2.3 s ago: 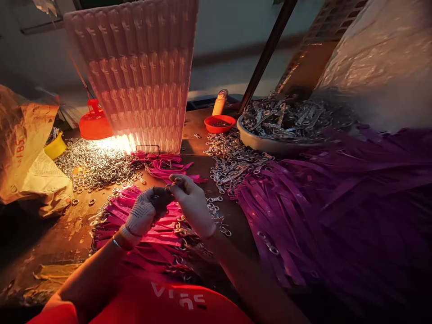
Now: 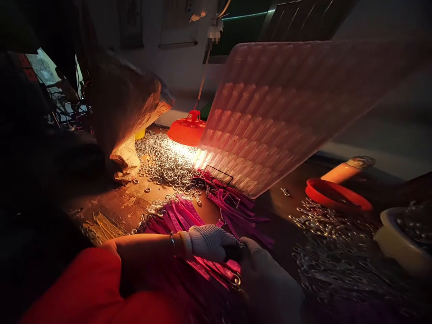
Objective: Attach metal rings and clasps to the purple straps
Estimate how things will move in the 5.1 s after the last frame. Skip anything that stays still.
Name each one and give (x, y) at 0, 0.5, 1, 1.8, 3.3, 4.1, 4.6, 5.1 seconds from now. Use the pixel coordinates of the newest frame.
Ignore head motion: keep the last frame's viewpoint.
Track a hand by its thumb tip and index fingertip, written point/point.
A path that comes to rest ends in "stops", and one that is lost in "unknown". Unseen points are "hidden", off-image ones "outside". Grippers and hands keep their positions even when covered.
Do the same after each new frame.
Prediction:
purple strap: (235, 252) (226, 242) (217, 232) (232, 220) hidden hidden hidden hidden
purple strap: hidden hidden hidden (245, 220) (245, 220) (245, 220) (238, 212) (236, 217)
metal clasp with chain: hidden hidden hidden (314, 259) (244, 247) (262, 251) (288, 261) (246, 229)
handful of metal rings: hidden hidden hidden (234, 231) (234, 245) (254, 245) (242, 237) (229, 228)

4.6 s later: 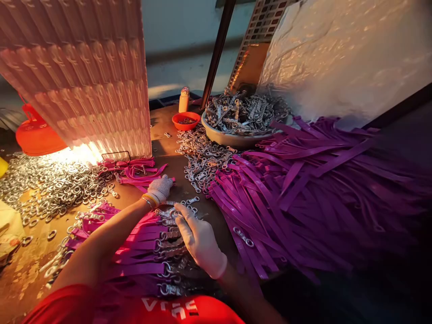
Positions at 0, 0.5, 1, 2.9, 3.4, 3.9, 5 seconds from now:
purple strap: (145, 189) (133, 204) (134, 203) (134, 214) (138, 210) hidden hidden
metal clasp with chain: (173, 208) (138, 213) (125, 226) (160, 206) (172, 205) (172, 205) hidden
metal clasp with chain: hidden hidden hidden hidden hidden (236, 134) (127, 222)
handful of metal rings: (137, 225) (124, 228) hidden hidden hidden (130, 239) (119, 242)
left hand: (173, 190)/(172, 186) (134, 218)/(135, 223) (132, 230)/(130, 238) unknown
right hand: (178, 218)/(172, 206) (144, 217)/(138, 212) (124, 230)/(125, 224) (154, 234)/(162, 225) (207, 152)/(210, 146) (234, 121)/(227, 132) (129, 221)/(127, 214)

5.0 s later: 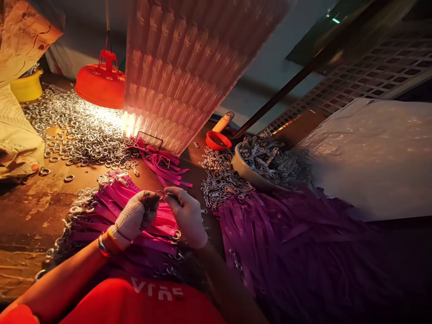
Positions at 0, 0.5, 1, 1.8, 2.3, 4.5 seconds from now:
purple strap: (160, 177) (160, 177) (157, 170) (167, 177) (159, 183) (153, 188)
metal clasp with chain: (163, 195) (178, 199) (182, 207) (169, 195) (164, 198) (196, 201)
handful of metal rings: (149, 209) (161, 200) hidden hidden hidden (156, 210)
left hand: (160, 196)/(156, 204) (171, 195)/(168, 202) (181, 183)/(180, 180) (166, 193)/(157, 201) (163, 206)/(156, 209) (169, 200)/(175, 195)
right hand: (166, 195)/(163, 189) (176, 204)/(171, 202) (179, 211)/(173, 203) (167, 198)/(163, 191) (165, 194)/(160, 192) (245, 165)/(245, 166)

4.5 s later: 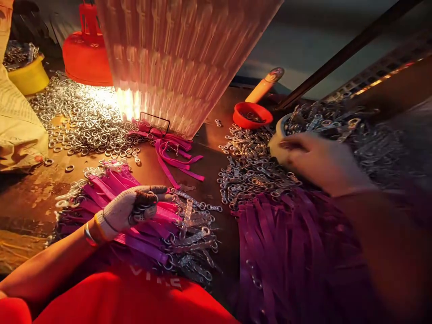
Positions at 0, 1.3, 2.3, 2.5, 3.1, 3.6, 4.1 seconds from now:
purple strap: (167, 171) (167, 171) (167, 171) (167, 171) (165, 159) (161, 156) (150, 169)
metal clasp with chain: (286, 144) (150, 203) (155, 208) (158, 207) (194, 192) (188, 188) (153, 190)
handful of metal rings: (140, 210) (126, 214) (137, 223) (136, 222) hidden hidden hidden
left hand: (156, 199)/(168, 191) (136, 211)/(138, 211) (150, 217)/(141, 227) (149, 214)/(143, 221) (175, 186)/(171, 189) (171, 185)/(169, 184) (149, 189)/(141, 199)
right hand: (276, 151)/(277, 152) (135, 214)/(135, 212) (159, 217)/(154, 204) (154, 218)/(152, 204) (191, 198)/(183, 199) (191, 196)/(187, 186) (157, 198)/(155, 190)

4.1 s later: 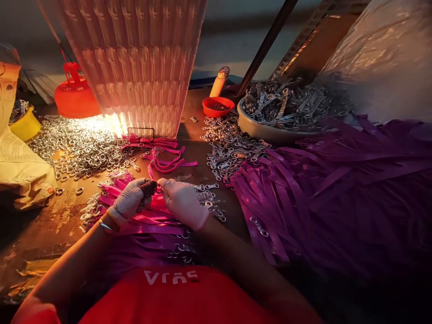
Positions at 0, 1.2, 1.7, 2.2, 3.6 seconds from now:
purple strap: (151, 173) (149, 174) (149, 177) (160, 174) hidden
metal clasp with chain: (159, 187) (159, 192) (167, 182) (199, 179) hidden
metal clasp with chain: hidden hidden hidden (252, 98) (149, 192)
left hand: (155, 183)/(151, 194) (155, 196)/(157, 200) (133, 180)/(140, 177) (141, 181)/(140, 172) (147, 199)/(149, 205)
right hand: (163, 190)/(160, 185) (161, 195)/(163, 190) (164, 185)/(170, 179) (245, 115)/(247, 116) (149, 194)/(147, 184)

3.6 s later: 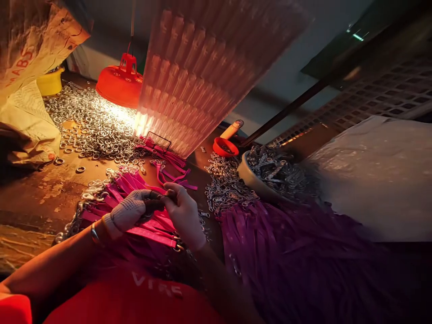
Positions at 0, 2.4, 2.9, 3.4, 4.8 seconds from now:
purple strap: (162, 178) hidden hidden (153, 221) (152, 181)
metal clasp with chain: (165, 194) hidden hidden (145, 240) (194, 200)
left hand: (164, 201)/(160, 206) (130, 243)/(134, 244) (120, 252)/(132, 245) (128, 244)/(130, 256) unknown

